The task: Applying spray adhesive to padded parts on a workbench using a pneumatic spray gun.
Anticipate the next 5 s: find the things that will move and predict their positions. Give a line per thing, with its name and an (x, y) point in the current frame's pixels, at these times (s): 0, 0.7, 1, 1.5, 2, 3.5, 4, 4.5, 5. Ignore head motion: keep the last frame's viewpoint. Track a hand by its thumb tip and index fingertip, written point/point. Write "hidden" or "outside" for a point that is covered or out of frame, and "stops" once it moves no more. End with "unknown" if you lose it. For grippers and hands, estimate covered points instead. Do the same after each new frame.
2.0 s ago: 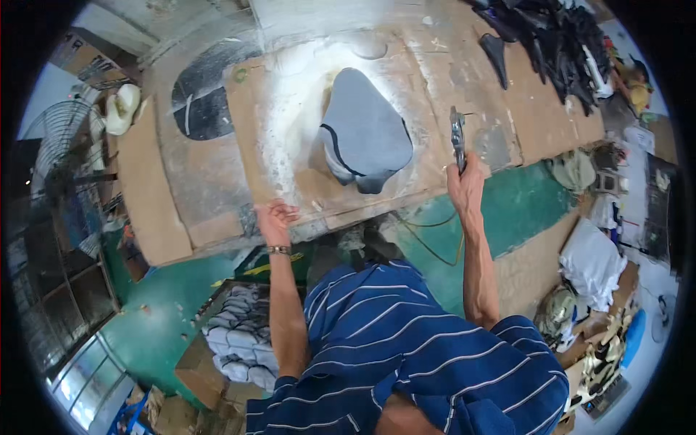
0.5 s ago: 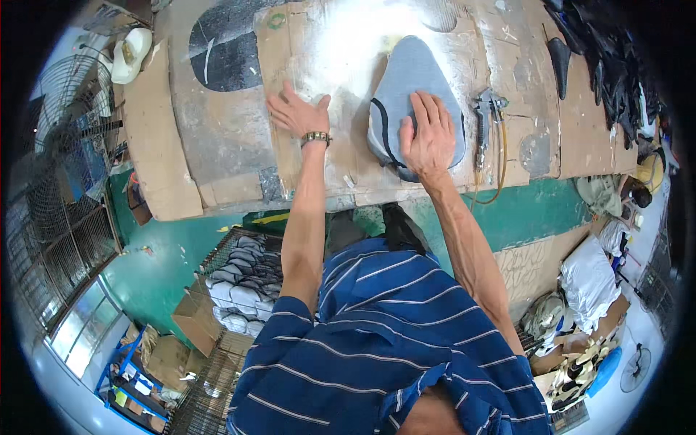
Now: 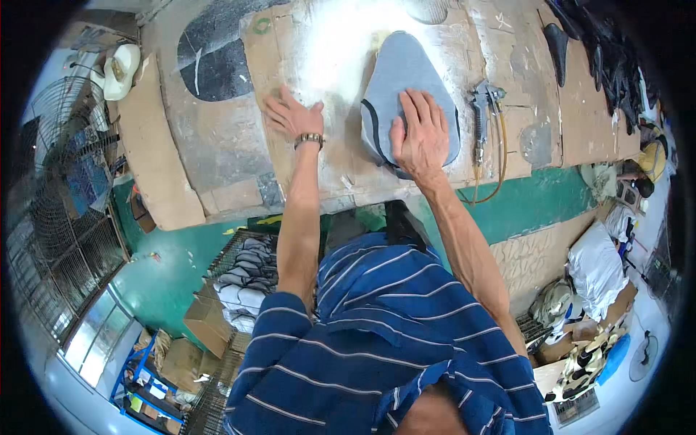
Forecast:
left hand: (320, 103)/(280, 84) (321, 128)/(273, 102) (339, 151)/(283, 117) (314, 161)/(252, 143) (328, 165)/(275, 148) (243, 182)/(275, 128) (217, 194)/(269, 134) (297, 127)/(256, 122) (302, 140)/(295, 123)
right hand: (398, 122)/(405, 97) (404, 127)/(409, 100) (404, 127)/(408, 102) (409, 121)/(413, 99) (402, 119)/(405, 96) (407, 121)/(409, 98) (411, 118)/(410, 96) (403, 123)/(402, 100) (418, 124)/(419, 101)

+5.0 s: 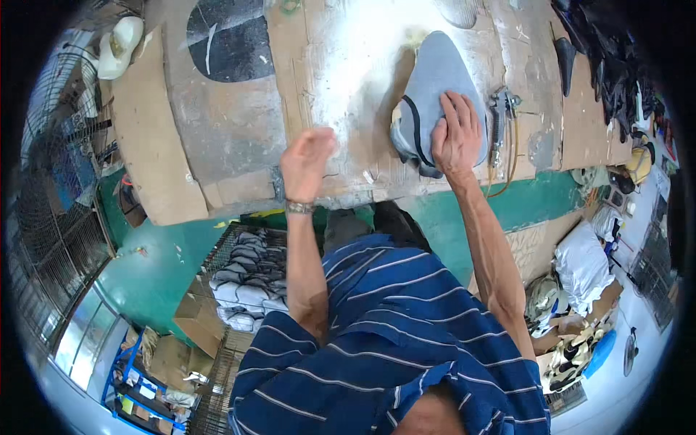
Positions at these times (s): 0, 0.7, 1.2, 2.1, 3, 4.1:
left hand: (323, 133)/(313, 115) (274, 183)/(368, 160) (263, 285)/(334, 219) (205, 338)/(208, 301) (210, 362)/(197, 336) (155, 328)/(151, 309)
right hand: (443, 120)/(445, 98) (436, 117)/(440, 95) (426, 144)/(431, 111) (246, 299)/(235, 288) (178, 281)/(184, 284) (126, 259)/(130, 260)

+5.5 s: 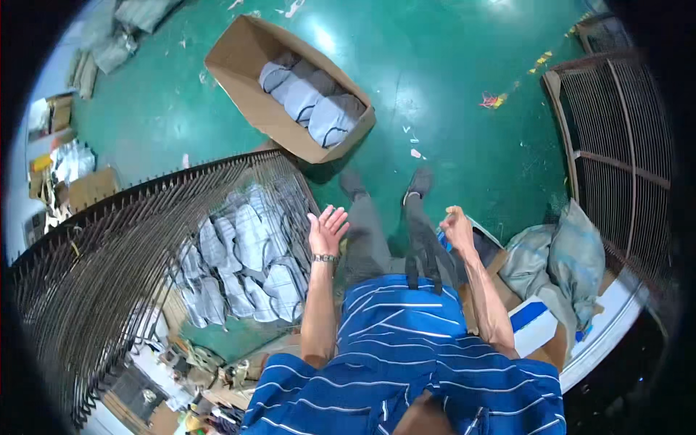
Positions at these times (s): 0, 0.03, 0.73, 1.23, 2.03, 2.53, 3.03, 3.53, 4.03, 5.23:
long open cardboard box: (289, 90) (289, 90) (289, 90) (333, 92) (450, 135) (443, 140) stops
stack of gray padded saddle covers: (333, 119) (333, 119) (333, 119) (333, 119) (333, 119) (453, 160) (455, 166) (442, 176) (446, 204) (404, 328)
left hand: (305, 217)/(328, 209) (309, 214)/(332, 207) (286, 142)/(286, 161) (339, 118)/(338, 132) (440, 167)/(436, 166) (433, 167)/(423, 162) (434, 169)/(424, 167) (430, 160)/(418, 153) (465, 155)/(475, 175) (431, 381)/(428, 362)
right hand: (439, 218)/(445, 218) (440, 216)/(447, 213) (333, 139)/(345, 156) (410, 127)/(412, 132) (507, 189)/(513, 202) (450, 171)/(464, 179) (453, 175)/(460, 181) (466, 171)/(460, 171) (475, 226)/(468, 215) (389, 369)/(396, 370)

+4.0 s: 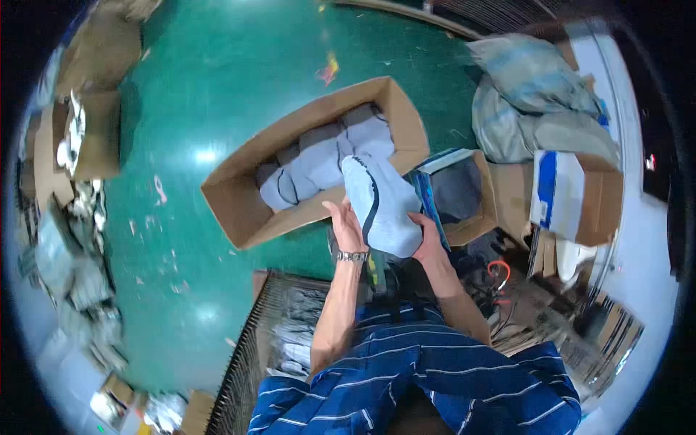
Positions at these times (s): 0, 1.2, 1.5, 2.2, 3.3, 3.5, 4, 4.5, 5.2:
stack of gray padded saddle covers: (383, 204) (482, 346) (453, 341) (468, 360) (460, 416) (451, 424) outside outside (467, 429)
left hand: (323, 201)/(358, 185) (502, 350)/(492, 331) (452, 303)/(438, 299) (488, 340)/(471, 347) (457, 424)/(456, 415) (448, 428)/(448, 422) outside outside (461, 427)/(462, 423)
right hand: (410, 212)/(397, 209) (466, 363)/(476, 355) (452, 364)/(454, 363) (451, 374)/(455, 374) (453, 417)/(451, 415) (448, 427)/(444, 424) outside outside outside/(465, 433)

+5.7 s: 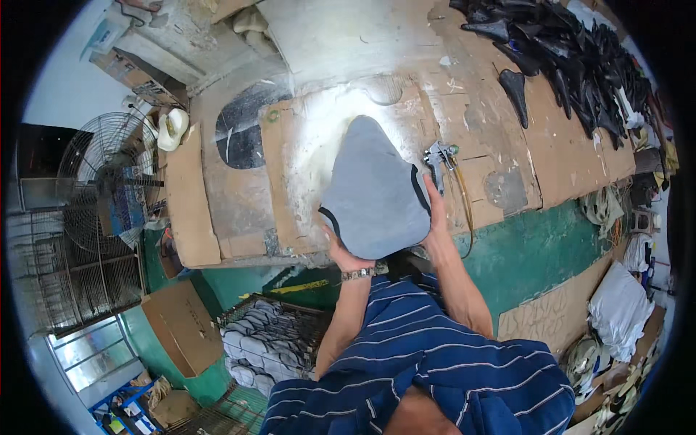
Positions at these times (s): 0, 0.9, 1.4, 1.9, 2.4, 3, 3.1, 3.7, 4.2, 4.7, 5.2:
stack of gray padded saddle covers: (375, 190) (373, 189) (374, 188) (373, 183) (382, 177) (383, 172) (383, 174) (372, 172) (378, 169) (366, 166) (369, 171)
left hand: (322, 225)/(339, 208) (318, 213)/(337, 197) (319, 215)/(337, 197) (314, 205)/(335, 188) (340, 200)/(356, 191) (337, 193)/(353, 186) (333, 195)/(351, 187) (336, 199)/(348, 198) (363, 217)/(333, 188) (375, 217)/(368, 175) (368, 218)/(383, 176)
right hand: (426, 176)/(404, 176) (390, 151)/(396, 143) (367, 158)/(381, 138) (373, 142)/(387, 137) (393, 127)/(405, 125) (417, 200)/(398, 189) (419, 202)/(400, 191) (399, 176)/(387, 165) (416, 179)/(411, 182) (396, 184)/(395, 171) (407, 182)/(412, 168)

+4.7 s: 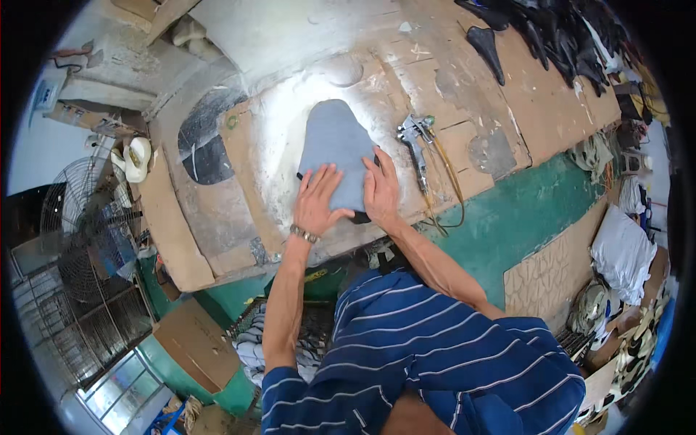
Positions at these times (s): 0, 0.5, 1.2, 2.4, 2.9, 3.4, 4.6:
metal pneumatic spray gun: (412, 136) (412, 136) (438, 165) (530, 285) (519, 302) (527, 323) (386, 427)
left hand: (355, 210)/(338, 168) (348, 211)/(355, 165) (364, 231)/(356, 165) (371, 224)/(350, 165) (359, 267)/(349, 253) (336, 309)/(339, 307) (323, 295)/(323, 291)
right hand: (370, 172)/(366, 158) (381, 167)/(384, 151) (443, 186)/(450, 180) (521, 306)/(527, 263) (512, 318)/(520, 280) (521, 341)/(530, 298) (391, 432)/(396, 412)

